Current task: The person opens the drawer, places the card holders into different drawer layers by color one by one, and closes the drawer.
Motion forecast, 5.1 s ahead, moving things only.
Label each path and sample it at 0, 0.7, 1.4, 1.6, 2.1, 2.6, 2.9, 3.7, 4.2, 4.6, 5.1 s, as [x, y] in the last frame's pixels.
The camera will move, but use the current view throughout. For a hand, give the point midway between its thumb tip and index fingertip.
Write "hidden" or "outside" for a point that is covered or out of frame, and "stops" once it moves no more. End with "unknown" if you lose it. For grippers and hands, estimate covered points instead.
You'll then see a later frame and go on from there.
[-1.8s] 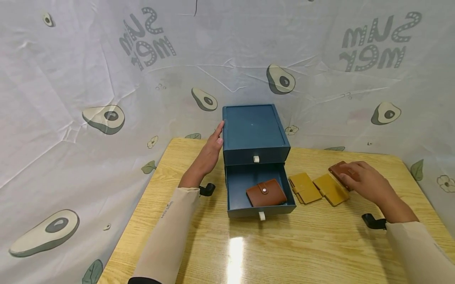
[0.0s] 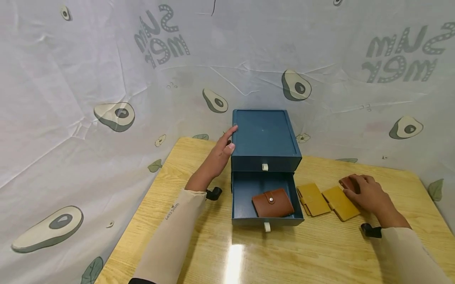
brown leather card holder: [353, 188] [353, 188] [354, 188] [355, 188] [357, 187] [355, 186] [354, 187] [345, 186] [339, 187] [338, 188] [337, 190]
right hand: [341, 182] [341, 181] [342, 182] [343, 182] [344, 182] [342, 182] [341, 183] [331, 184] [326, 186] [326, 187] [325, 190]

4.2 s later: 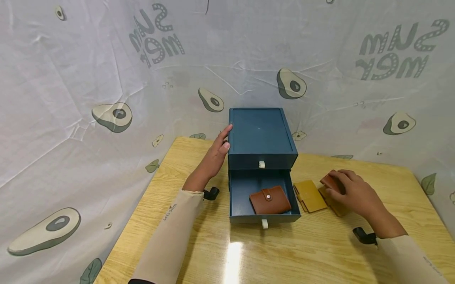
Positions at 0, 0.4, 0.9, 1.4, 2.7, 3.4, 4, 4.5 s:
brown leather card holder: [335, 183] [334, 184] [333, 187] [332, 191] [318, 193] [310, 191] [302, 188] [294, 189]
right hand: [322, 183] [322, 183] [321, 186] [320, 191] [304, 193] [297, 191] [289, 190] [281, 190]

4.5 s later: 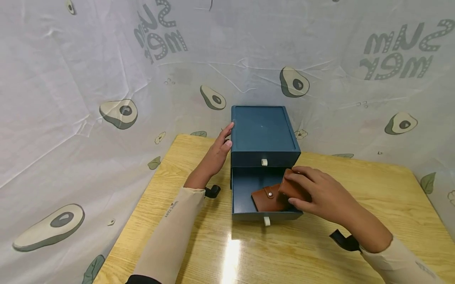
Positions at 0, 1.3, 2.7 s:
brown leather card holder: [296, 187] [276, 193] [269, 198]
right hand: [283, 188] [262, 195] [260, 193]

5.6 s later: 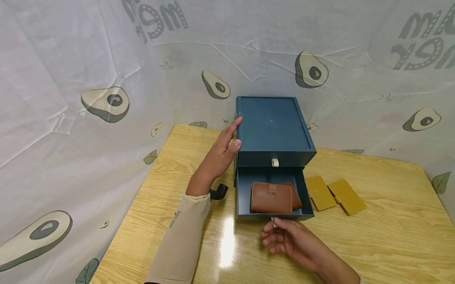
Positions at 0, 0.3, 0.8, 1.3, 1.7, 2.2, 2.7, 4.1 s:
blue plastic drawer with white tab: [273, 196] [272, 188] [270, 178] stops
blue plastic drawer with white tab: hidden hidden hidden [257, 185] [257, 185] [257, 185] [262, 185] [265, 209]
right hand: [264, 223] [262, 209] [260, 187] [259, 177] [259, 179] [259, 192] [255, 189] [256, 242]

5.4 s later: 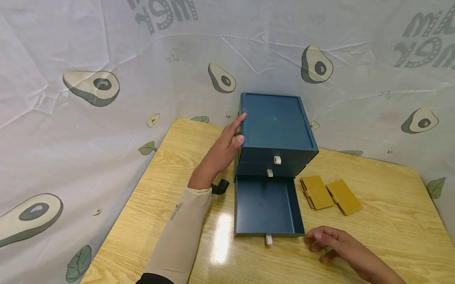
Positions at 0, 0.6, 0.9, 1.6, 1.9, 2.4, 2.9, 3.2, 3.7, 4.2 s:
yellow card holder: [344, 196] [344, 196] [343, 198] [342, 198] [343, 197] [343, 197] [347, 198] [345, 196] [333, 197] [312, 199]
right hand: [305, 234] [330, 202] [332, 199] [331, 201] [332, 201] [332, 202] [337, 202] [336, 201] [325, 204] [304, 207]

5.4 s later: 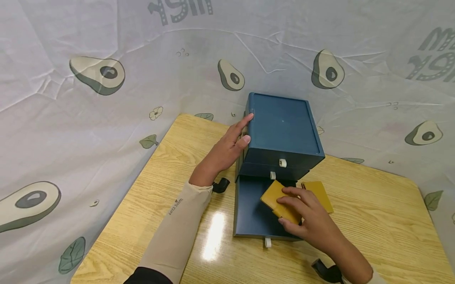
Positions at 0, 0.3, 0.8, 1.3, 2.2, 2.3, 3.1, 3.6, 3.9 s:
yellow card holder: [282, 202] [279, 204] [271, 206] [272, 218] stops
right hand: [273, 210] [271, 212] [263, 212] [269, 209] [304, 201] [305, 199] [309, 197] [307, 197] [305, 198]

